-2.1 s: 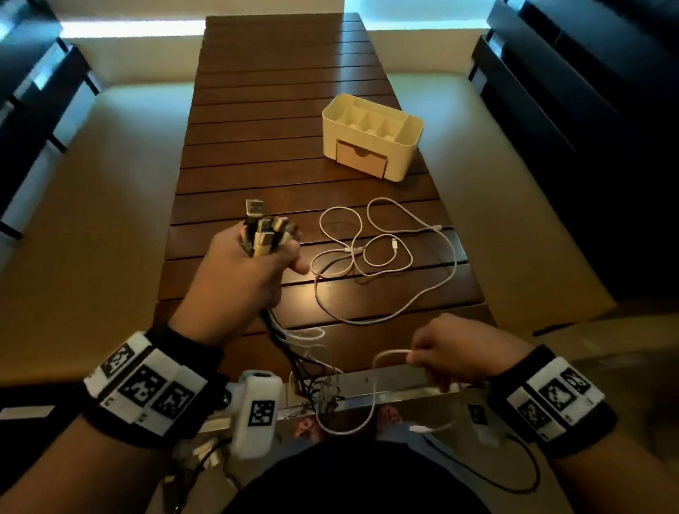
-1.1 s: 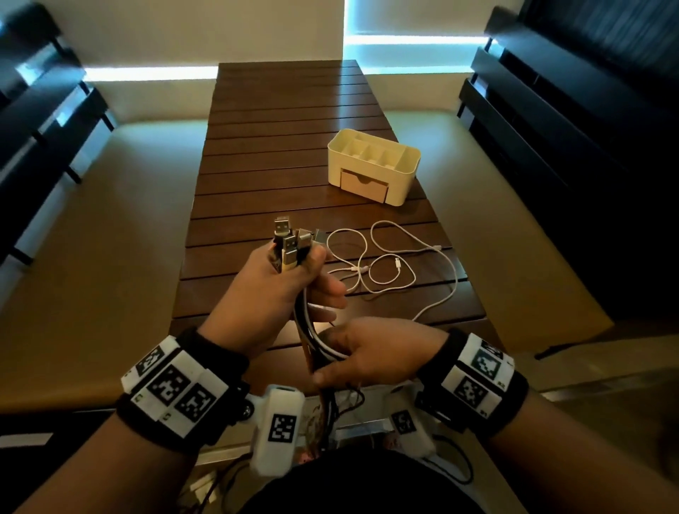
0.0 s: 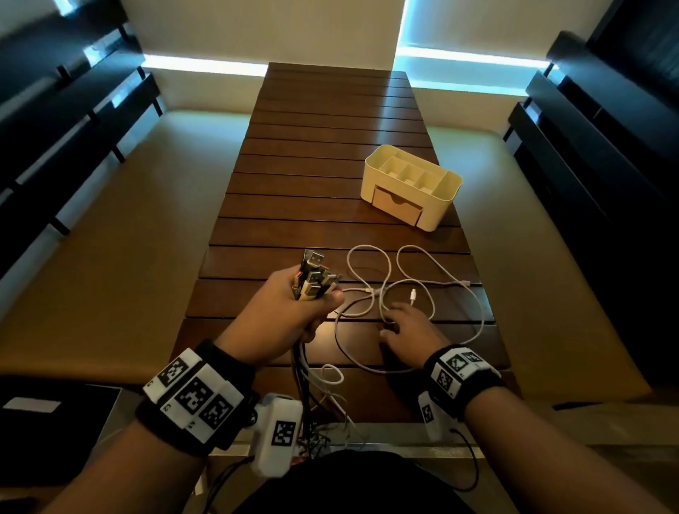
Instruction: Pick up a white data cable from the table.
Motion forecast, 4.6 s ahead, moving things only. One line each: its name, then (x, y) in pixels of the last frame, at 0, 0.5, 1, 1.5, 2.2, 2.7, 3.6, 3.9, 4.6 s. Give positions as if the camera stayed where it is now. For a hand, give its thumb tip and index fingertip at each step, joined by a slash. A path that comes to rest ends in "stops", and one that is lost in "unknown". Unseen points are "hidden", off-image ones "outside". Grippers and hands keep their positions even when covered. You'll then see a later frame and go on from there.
bundle of USB cables: (304, 313) (319, 300) (332, 300) (326, 303) (328, 292) (317, 288) (303, 292) (294, 297) (292, 297)
off-white data cable: (477, 331) (434, 351) (440, 356) (427, 371) (481, 325) (438, 344) (438, 391) (425, 406) (415, 414)
left hand: (342, 292)/(330, 299) (352, 280)/(342, 285) (363, 279)/(356, 281) (358, 279)/(351, 282) (356, 270)/(352, 274) (345, 267)/(341, 269) (333, 269)/(328, 273) (326, 273)/(320, 276) (320, 270)/(319, 278)
right hand: (382, 329)/(382, 315) (451, 282)/(461, 271) (436, 297)/(437, 301) (425, 285)/(443, 302) (404, 253)/(403, 250) (416, 264)/(419, 251) (425, 279)/(430, 289) (423, 299)/(430, 294) (415, 285)/(415, 298)

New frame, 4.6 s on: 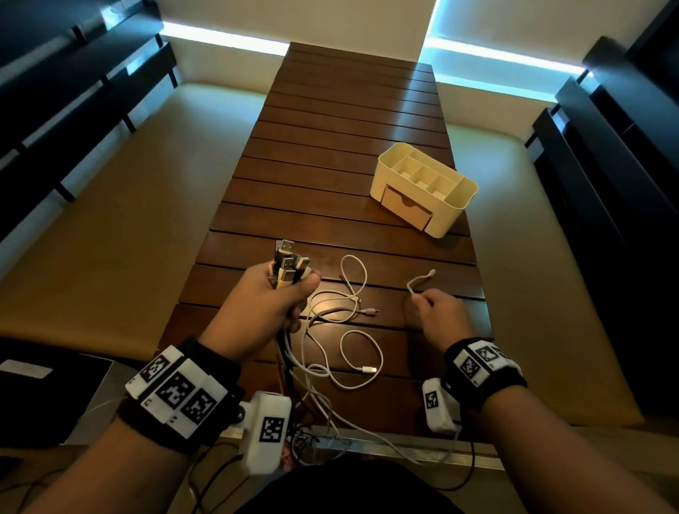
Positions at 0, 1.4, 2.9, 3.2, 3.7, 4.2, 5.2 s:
bundle of USB cables: (284, 300) (287, 288) (255, 275) (305, 289) (288, 302) (310, 304) (329, 318)
off-white data cable: (398, 449) (366, 368) (436, 335) (406, 320) (387, 294) (369, 315) (372, 304)
left hand: (317, 275)/(315, 282) (307, 249)/(312, 248) (275, 222)/(273, 230) (337, 247)/(342, 265) (326, 272)/(324, 285) (351, 286)/(347, 280) (371, 302)/(369, 299)
right hand: (415, 294)/(414, 308) (350, 356)/(347, 362) (411, 315)/(410, 326) (377, 303)/(375, 308) (381, 296)/(378, 298) (370, 310)/(366, 316) (370, 306)/(367, 305)

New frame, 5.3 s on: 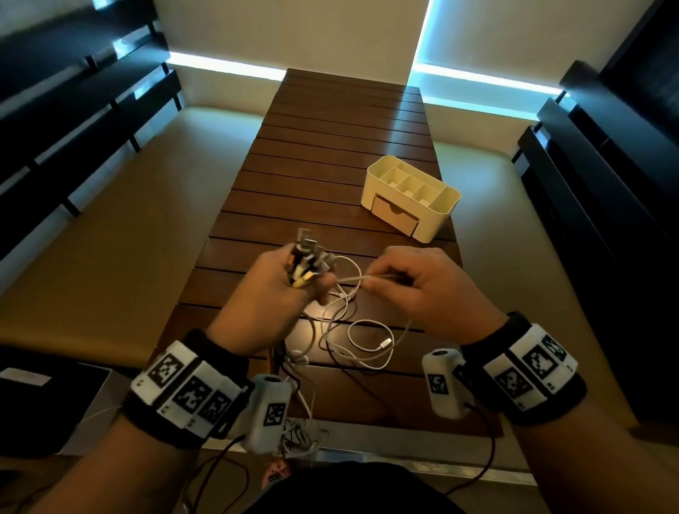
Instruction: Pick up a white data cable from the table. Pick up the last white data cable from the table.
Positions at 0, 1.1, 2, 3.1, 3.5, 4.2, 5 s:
bundle of USB cables: (298, 295) (301, 292) (308, 290) (336, 316) (340, 325) (344, 288) (329, 290)
thin white data cable: (350, 323) (350, 323) (350, 323) (350, 323) (350, 323) (350, 323) (399, 329)
left hand: (333, 274)/(334, 269) (332, 277)/(334, 262) (347, 278)/(349, 276) (375, 296)/(373, 309) (367, 327)/(374, 335) (377, 251)/(381, 256) (358, 256)/(345, 271)
right hand: (365, 280)/(363, 283) (352, 272)/(345, 275) (365, 306)/(359, 303) (315, 381)/(319, 351) (339, 319)/(353, 253) (337, 357)/(336, 372) (400, 304)/(404, 300)

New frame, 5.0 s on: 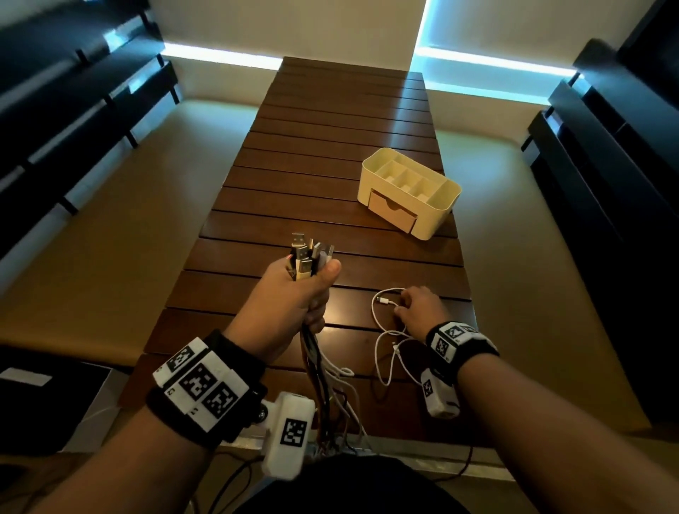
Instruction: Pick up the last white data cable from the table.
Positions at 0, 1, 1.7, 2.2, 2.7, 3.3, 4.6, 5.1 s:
bundle of USB cables: (307, 302) (314, 285) (314, 286) (293, 283) (328, 278) (299, 288) (279, 275) (295, 281)
thin white data cable: (393, 335) (407, 314) (380, 319) (375, 306) (374, 306) (348, 326) (347, 291) (332, 300)
left hand: (338, 264)/(325, 281) (343, 253)/(338, 261) (347, 254)/(339, 267) (319, 250)/(307, 265) (352, 240)/(355, 259) (327, 251)/(324, 268) (315, 250)/(312, 256) (335, 272)/(330, 262)
right hand: (396, 306)/(400, 301) (409, 325)/(408, 324) (378, 292)/(384, 298) (380, 273)/(384, 278) (358, 259)/(346, 245) (330, 284)/(331, 263) (356, 279)/(358, 280) (349, 267)/(348, 271)

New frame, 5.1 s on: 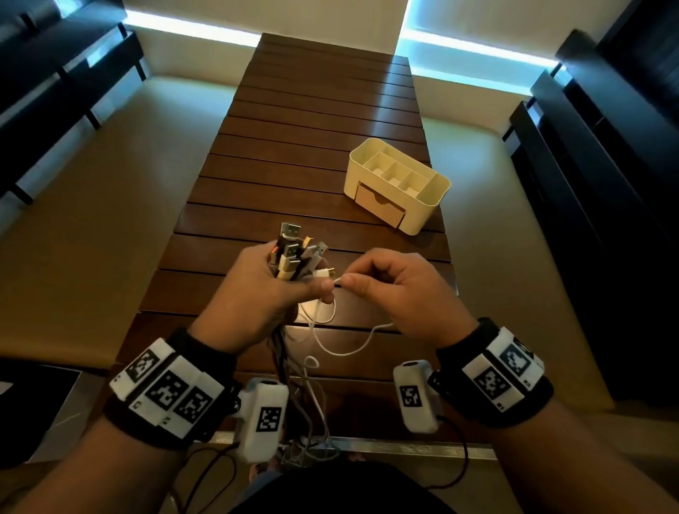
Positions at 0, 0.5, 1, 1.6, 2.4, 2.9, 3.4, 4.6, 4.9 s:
bundle of USB cables: (285, 291) (242, 272) (298, 305) (258, 316) (250, 316) (276, 294) (220, 282) (298, 282) (314, 300)
thin white data cable: (334, 329) (329, 326) (336, 344) (376, 301) (379, 295) (340, 316) (358, 283) (384, 315) (386, 345)
left hand: (329, 282)/(322, 270) (278, 239)/(277, 240) (345, 310)/(336, 298) (306, 298)/(293, 300) (291, 283)/(289, 293) (323, 276)/(316, 269) (258, 263)/(258, 255) (335, 264)/(335, 253) (352, 292)/(355, 279)
right hand: (344, 276)/(343, 280) (354, 303)/(357, 309) (338, 288)/(336, 293) (372, 298)/(370, 308) (380, 284)/(380, 295) (339, 308)/(345, 311) (379, 283)/(375, 294) (415, 375)/(405, 388) (388, 420)/(382, 440)

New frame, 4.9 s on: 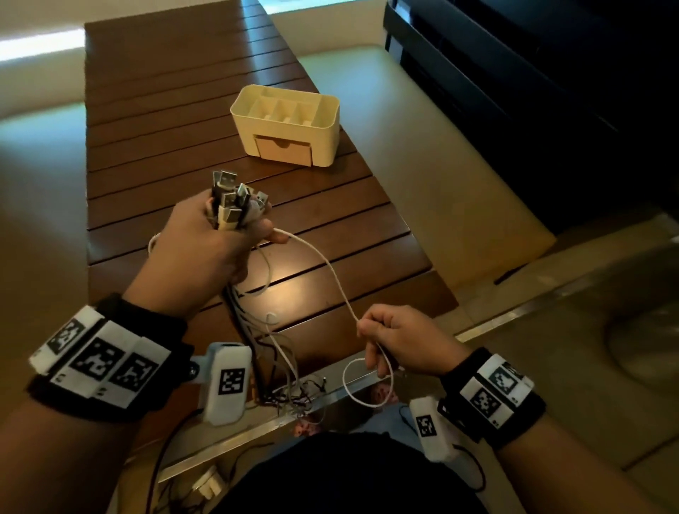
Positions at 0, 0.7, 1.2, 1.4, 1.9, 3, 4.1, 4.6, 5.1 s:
bundle of USB cables: (231, 242) (238, 273) (129, 207) (194, 210) (188, 170) (165, 125) (216, 144) (213, 151) (209, 153)
thin white data cable: (323, 256) (308, 330) (253, 279) (285, 247) hidden hidden hidden hidden hidden
left hand: (262, 219)/(261, 207) (276, 229)/(271, 207) (136, 113)/(146, 89) (229, 129)/(229, 107) (194, 75)/(196, 68) (201, 86)/(194, 43) (281, 135)/(295, 155) (254, 170)/(255, 160) (268, 138)/(267, 161)
right hand: (358, 321)/(361, 340) (265, 346)/(245, 254) (323, 356)/(311, 307) (241, 298)/(233, 218) (218, 282)/(198, 196) (208, 203)/(226, 220) (166, 120)/outside (175, 144)/(125, 26) (178, 149)/(131, 59)

